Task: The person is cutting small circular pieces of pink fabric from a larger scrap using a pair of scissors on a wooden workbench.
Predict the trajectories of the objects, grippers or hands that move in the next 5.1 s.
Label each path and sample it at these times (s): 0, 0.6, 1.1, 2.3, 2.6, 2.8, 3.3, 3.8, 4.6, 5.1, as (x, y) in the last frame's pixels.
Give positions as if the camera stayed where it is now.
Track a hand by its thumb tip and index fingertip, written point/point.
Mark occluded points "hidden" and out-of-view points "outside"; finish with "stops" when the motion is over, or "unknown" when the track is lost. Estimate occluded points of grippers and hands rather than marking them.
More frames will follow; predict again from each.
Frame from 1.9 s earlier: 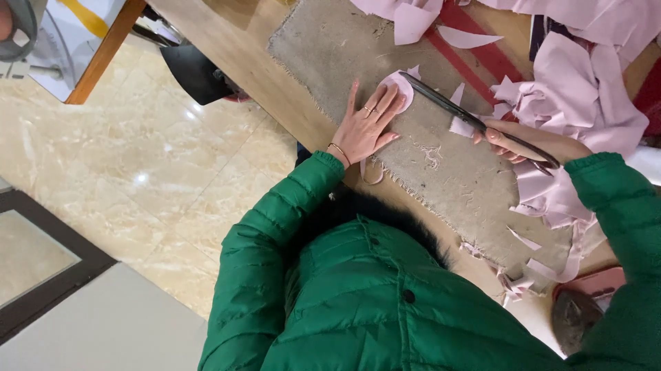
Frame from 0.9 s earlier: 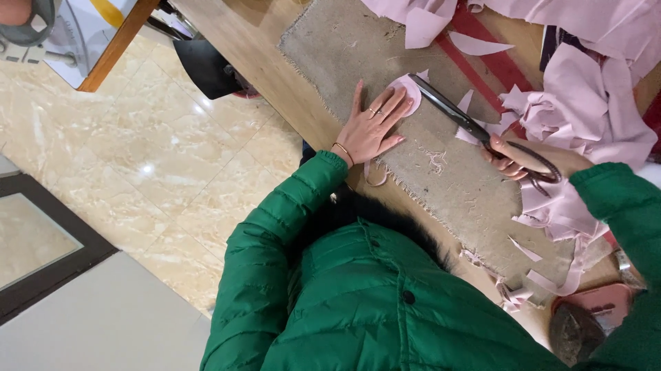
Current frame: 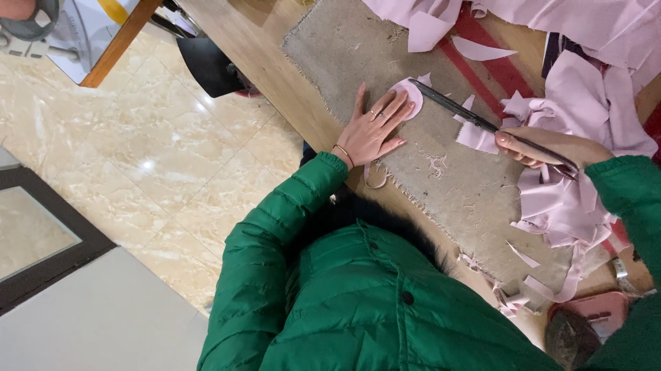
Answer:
large black scissors: (490, 127) (493, 109) (495, 102) (498, 90) (499, 89) (495, 84) (490, 77) (490, 71) (503, 83) (501, 142)
right hand: (493, 139)/(505, 154) (493, 120)/(509, 140) (494, 115)/(521, 131) (500, 99)/(519, 117) (500, 99)/(524, 110) (495, 100)/(523, 107) (496, 96)/(518, 89) (500, 91)/(478, 42) (564, 86)/(545, 112) (525, 147)/(511, 174)

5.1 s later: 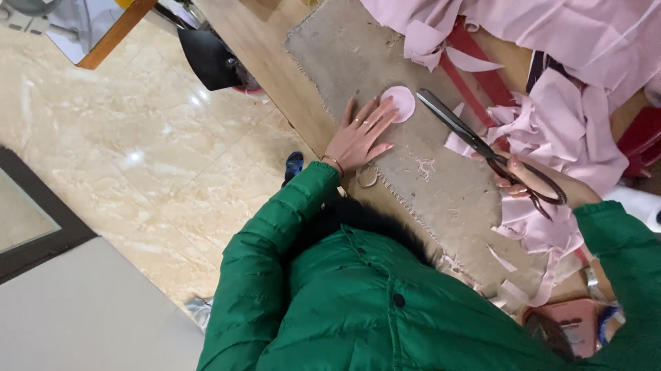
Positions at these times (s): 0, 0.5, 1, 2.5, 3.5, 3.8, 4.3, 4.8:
large black scissors: (487, 151) (478, 144) (487, 154) (471, 144) (385, 205) (370, 197) (363, 173) (357, 179)
left hand: (394, 145)/(399, 111) (395, 143)/(399, 108) (408, 132)/(405, 93) (406, 132)/(408, 97) (371, 140)/(384, 111) (373, 135)/(389, 105) (382, 137)/(404, 105) (386, 134)/(406, 102)
right hand: (509, 157)/(495, 183) (481, 158)/(460, 147) (500, 163)/(468, 163) (467, 155)/(477, 166) (400, 218)/(360, 226) (378, 214)/(357, 192) (361, 185)/(350, 168) (359, 196)/(343, 176)

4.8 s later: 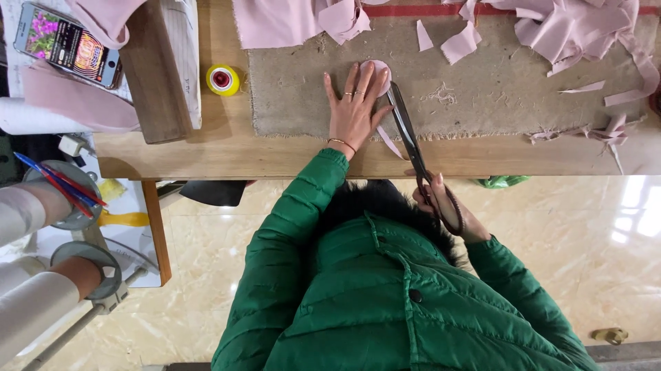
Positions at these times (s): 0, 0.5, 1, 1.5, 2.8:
large black scissors: (418, 163) (407, 151) (408, 148) (407, 144) (415, 142)
right hand: (437, 175)/(404, 171) (417, 162)/(394, 157) (412, 161)/(395, 157) (407, 165)/(397, 157) (420, 157)/(408, 167)

